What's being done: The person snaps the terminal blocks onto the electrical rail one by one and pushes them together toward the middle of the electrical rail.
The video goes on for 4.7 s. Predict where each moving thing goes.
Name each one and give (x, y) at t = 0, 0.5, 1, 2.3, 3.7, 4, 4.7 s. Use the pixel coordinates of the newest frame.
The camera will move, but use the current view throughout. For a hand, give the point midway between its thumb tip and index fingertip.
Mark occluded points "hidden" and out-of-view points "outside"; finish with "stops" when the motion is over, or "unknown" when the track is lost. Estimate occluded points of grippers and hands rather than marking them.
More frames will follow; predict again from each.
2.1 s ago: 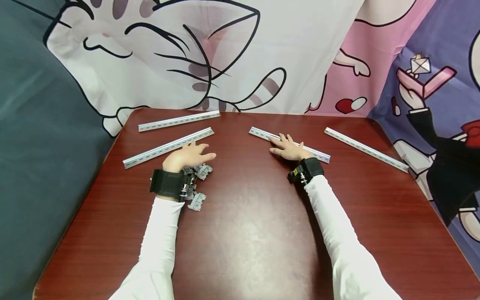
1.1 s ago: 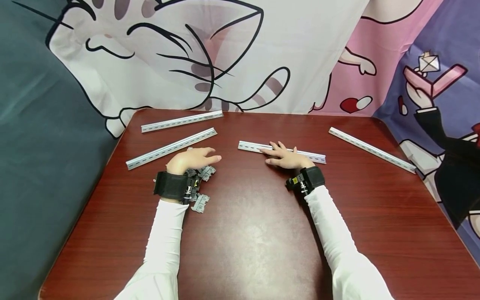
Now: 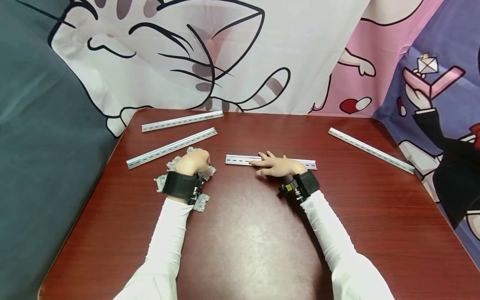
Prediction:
gray terminal block: (209, 172) (213, 170) (236, 152) (230, 158) hidden (228, 162) (230, 157)
gray terminal block: hidden hidden (185, 168) (185, 168) (185, 168) (185, 168) (199, 172)
left hand: (204, 170) (208, 168) (234, 155) (215, 174) (219, 177) (220, 175) (200, 173)
right hand: (247, 167) (247, 161) (235, 156) (227, 159) unknown

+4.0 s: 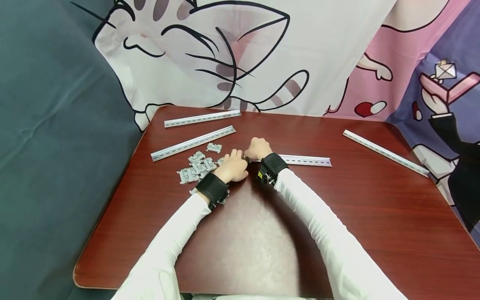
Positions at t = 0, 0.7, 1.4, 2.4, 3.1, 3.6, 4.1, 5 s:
gray terminal block: (221, 162) (227, 165) (261, 147) (260, 155) stops
left hand: (240, 171) (221, 168) (246, 151) (242, 167) (242, 166) (241, 165) (214, 146) (212, 145)
right hand: (242, 152) (249, 156) (253, 149) (254, 156) unknown

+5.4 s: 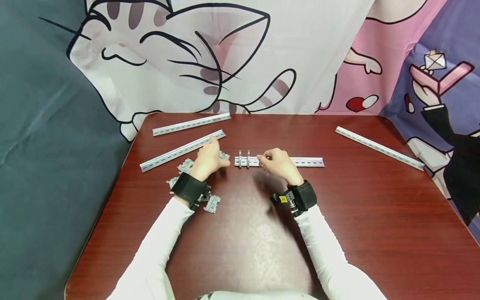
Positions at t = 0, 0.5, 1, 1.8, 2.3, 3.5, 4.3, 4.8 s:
gray terminal block: (223, 156) (246, 161) (274, 153) (303, 159) (302, 159) (295, 159) (282, 158) (282, 158)
left hand: (216, 151) (240, 159) (232, 160) (234, 172) stops
right hand: (253, 162) (244, 160) (268, 154) (300, 159) (301, 159) (291, 164) (278, 164) (250, 157)

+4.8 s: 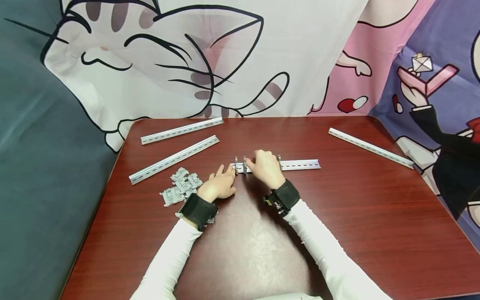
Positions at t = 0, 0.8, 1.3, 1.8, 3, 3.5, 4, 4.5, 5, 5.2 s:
gray terminal block: (236, 165) (236, 165) (236, 165) (236, 165) (236, 163) (243, 161) (258, 161) (267, 161) (273, 161) (274, 163)
gray terminal block: (245, 165) (255, 162) (267, 161) (275, 161) stops
right hand: (247, 163) (252, 166) (265, 166) (274, 165) (231, 166) (237, 165) (254, 165) (263, 165) (271, 164) (271, 162)

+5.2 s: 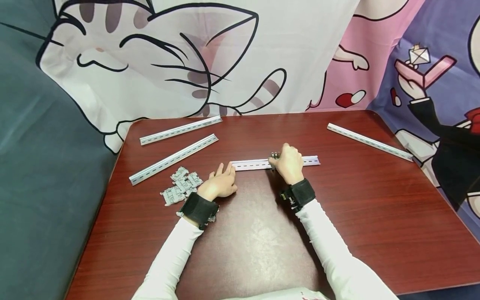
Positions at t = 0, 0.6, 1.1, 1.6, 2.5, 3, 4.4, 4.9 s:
slotted metal DIN rail: (275, 163) (275, 163) (276, 154) (279, 144) (282, 129) (284, 123) (285, 119) (285, 119)
gray terminal block: (273, 160) (274, 158) (276, 149) (278, 138) (282, 123) (284, 118) stops
gray terminal block: (275, 158) (276, 157) (278, 147) (280, 138) (284, 123) hidden (287, 116) (287, 116)
gray terminal block: (277, 157) (278, 156) (279, 147) (281, 137) (285, 123) hidden (289, 116) (289, 116)
left hand: (229, 175) (187, 161) (165, 162) (157, 163) (153, 166) (153, 167) (181, 154) (191, 157)
right hand: (270, 159) (271, 163) (273, 153) (276, 142) (280, 126) (280, 118) (324, 137) (342, 138)

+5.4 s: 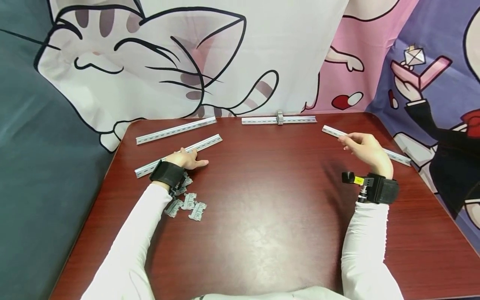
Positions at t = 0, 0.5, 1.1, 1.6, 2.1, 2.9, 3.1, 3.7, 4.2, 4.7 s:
slotted metal DIN rail: (180, 155) (197, 152) (219, 151) (234, 153) (249, 158) (265, 164) stops
left hand: (195, 156) (210, 155) (230, 158) (246, 162) (260, 168) (277, 175) (279, 175) (276, 172) (210, 192) (192, 210)
right hand: (334, 140) (330, 143) (326, 146) (320, 148) (321, 150) (314, 154) (312, 154) (297, 159) (300, 158) (285, 162)

